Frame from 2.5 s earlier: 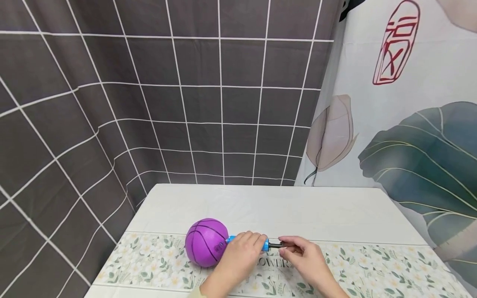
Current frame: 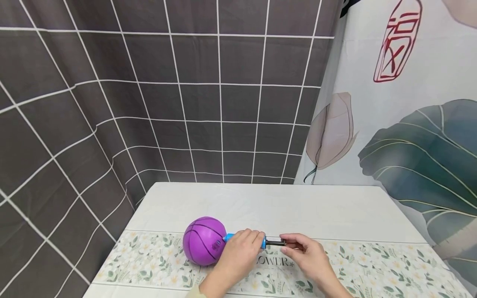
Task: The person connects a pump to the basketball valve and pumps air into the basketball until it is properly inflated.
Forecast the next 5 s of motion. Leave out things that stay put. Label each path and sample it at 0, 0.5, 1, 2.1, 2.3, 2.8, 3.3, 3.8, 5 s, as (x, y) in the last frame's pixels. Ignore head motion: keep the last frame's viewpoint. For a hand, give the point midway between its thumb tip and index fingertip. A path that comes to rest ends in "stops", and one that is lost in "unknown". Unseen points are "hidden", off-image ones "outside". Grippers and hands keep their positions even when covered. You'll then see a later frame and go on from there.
blue hand pump with black plunger: (255, 241) (252, 239) (248, 236) (248, 234) (247, 234) (252, 239) (254, 239) (246, 235) (249, 236)
left hand: (266, 243) (262, 241) (258, 237) (257, 236) (257, 236) (262, 240) (264, 243) (256, 237) (260, 239)
right hand: (284, 244) (289, 243) (301, 243) (296, 240) (301, 240) (288, 241) (282, 243) (301, 239) (289, 240)

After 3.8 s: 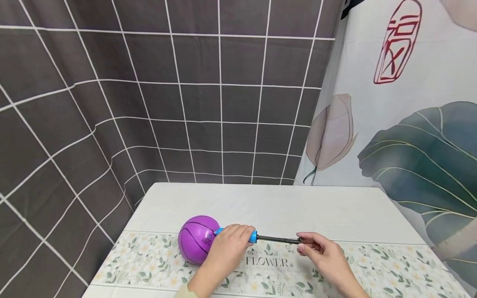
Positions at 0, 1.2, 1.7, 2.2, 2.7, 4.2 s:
blue hand pump with black plunger: (246, 236) (249, 237) (246, 236) (256, 243) (248, 238) (251, 241)
left hand: (257, 238) (260, 240) (258, 238) (269, 246) (260, 241) (262, 243)
right hand: (301, 240) (290, 241) (298, 240) (280, 244) (291, 241) (286, 243)

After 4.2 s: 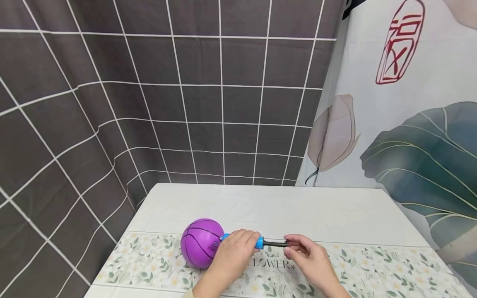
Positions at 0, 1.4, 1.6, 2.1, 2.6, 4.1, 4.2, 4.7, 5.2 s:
right hand: (287, 244) (281, 248) (289, 246) (301, 241) (288, 247) (286, 249) (282, 251) (290, 247) (298, 243)

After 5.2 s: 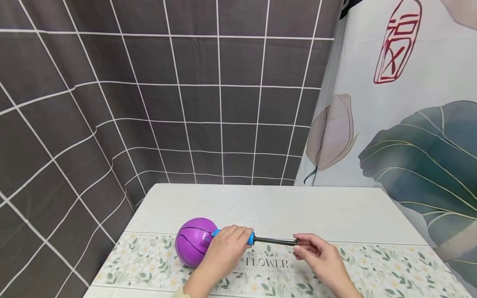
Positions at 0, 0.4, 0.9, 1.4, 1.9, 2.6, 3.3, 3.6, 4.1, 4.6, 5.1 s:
blue hand pump with black plunger: (244, 238) (253, 245) (249, 241) (244, 238) (255, 247) (242, 238) (254, 247) (255, 248) (241, 237) (249, 245) (254, 246)
left hand: (256, 240) (266, 246) (261, 244) (256, 241) (267, 251) (253, 241) (267, 250) (267, 251) (253, 239) (262, 248) (264, 249)
right hand: (297, 242) (283, 247) (288, 246) (298, 242) (278, 250) (294, 244) (281, 250) (279, 250) (297, 242) (285, 250) (280, 249)

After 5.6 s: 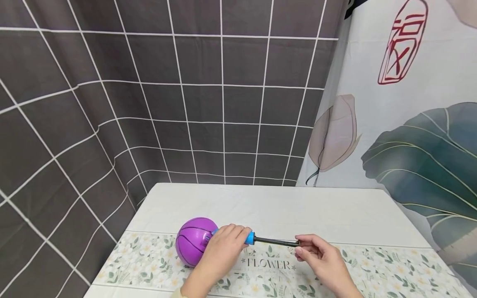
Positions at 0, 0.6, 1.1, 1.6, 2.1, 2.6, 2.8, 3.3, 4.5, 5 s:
blue hand pump with black plunger: (244, 237) (255, 248) (245, 239) (246, 240) (255, 248) (240, 237) (242, 239) (255, 251) (250, 247) (255, 249)
left hand: (253, 239) (265, 250) (254, 242) (256, 241) (264, 251) (250, 240) (253, 242) (266, 253) (261, 249) (266, 252)
right hand: (299, 244) (278, 252) (295, 248) (291, 248) (278, 253) (297, 245) (295, 246) (276, 255) (280, 252) (276, 253)

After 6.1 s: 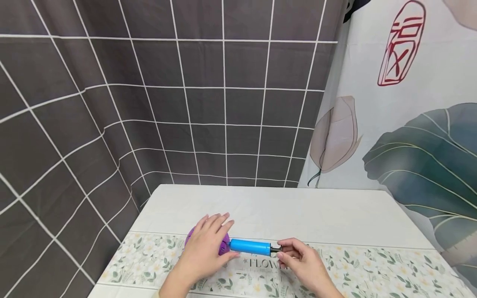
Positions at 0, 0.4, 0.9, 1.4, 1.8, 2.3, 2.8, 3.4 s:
blue hand pump with black plunger: (256, 248) (259, 246) (262, 245) (261, 240) (261, 237) (262, 238) (262, 239) (269, 242)
left hand: (240, 239) (228, 242) (231, 240) (231, 236) (230, 235) (231, 236) stops
right hand: (281, 250) (284, 248) (286, 247) (282, 244) (276, 241) (266, 238) (255, 241) (262, 244)

